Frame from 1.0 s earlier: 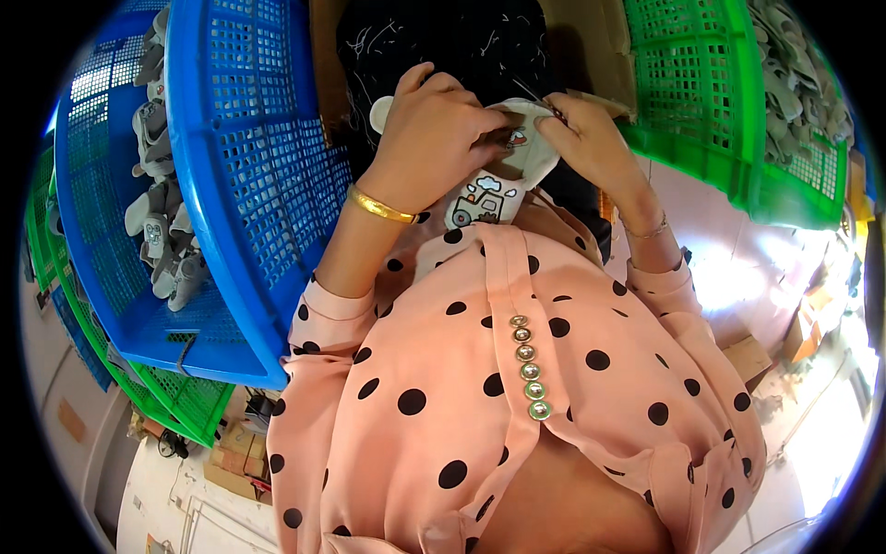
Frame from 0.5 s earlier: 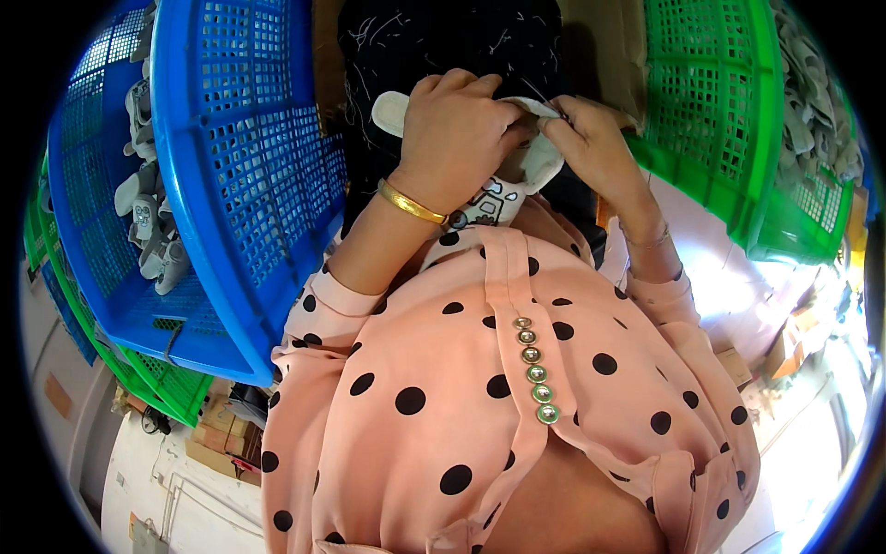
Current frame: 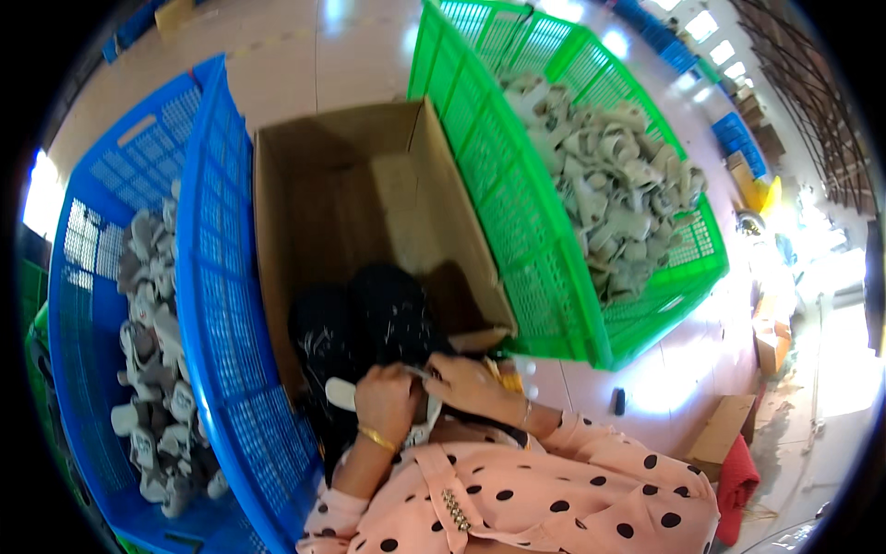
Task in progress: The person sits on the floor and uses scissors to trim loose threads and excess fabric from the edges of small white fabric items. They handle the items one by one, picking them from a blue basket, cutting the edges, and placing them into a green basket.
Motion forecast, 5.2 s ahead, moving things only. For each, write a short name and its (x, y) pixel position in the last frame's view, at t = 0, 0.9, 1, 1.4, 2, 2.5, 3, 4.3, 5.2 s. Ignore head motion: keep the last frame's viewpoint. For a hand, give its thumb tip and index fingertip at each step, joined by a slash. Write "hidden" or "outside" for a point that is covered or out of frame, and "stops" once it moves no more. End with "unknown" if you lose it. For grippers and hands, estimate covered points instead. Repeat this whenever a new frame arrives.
small white shoe with tractor print: (419, 411) (414, 423) (415, 424) (415, 421) (415, 418) (409, 435) (409, 433) (402, 392) (406, 398)
small metal thread scissors: (419, 371) (428, 381) (433, 378) (425, 380) (420, 376) (413, 381) (405, 385) (443, 366) (455, 365)
left hand: (412, 389)/(409, 385) (407, 399)/(404, 397) (408, 400)/(404, 398) (405, 401)/(403, 398) (405, 399)/(405, 395) (407, 409)/(404, 405) (404, 407)/(403, 400) (428, 417)/(414, 400) (419, 432)/(425, 412)
right hand: (425, 381)/(437, 375) (449, 385)/(460, 370) (446, 387)/(462, 367) (440, 379)/(452, 367) (437, 370)/(444, 359) (436, 391)/(441, 387) (422, 400)/(438, 385) (435, 385)/(441, 392) (447, 385)/(453, 396)

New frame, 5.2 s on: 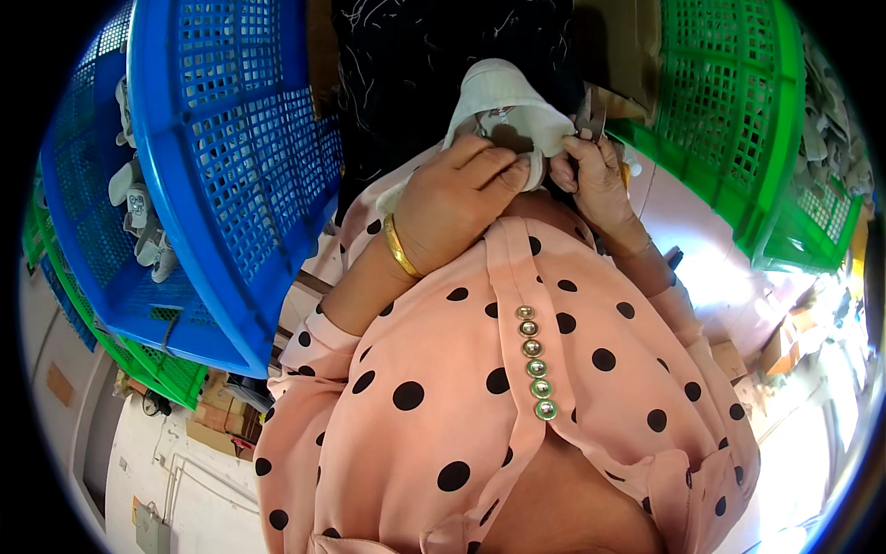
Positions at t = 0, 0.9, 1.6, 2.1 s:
small white shoe with tractor print: (501, 127) (552, 102) hidden hidden
small metal thread scissors: (591, 118) (655, 94) (613, 15) outside
small white shoe with red patch: hidden (94, 133) (204, 48) (227, 27)
left hand: (500, 186)/(524, 161) (327, 163)/(316, 134) (207, 91)/(188, 94) (216, 35)/(208, 38)
right hand: (566, 137)/(566, 157) (633, 100)/(623, 94) (631, 9)/(581, 15) (531, 13)/(521, 24)

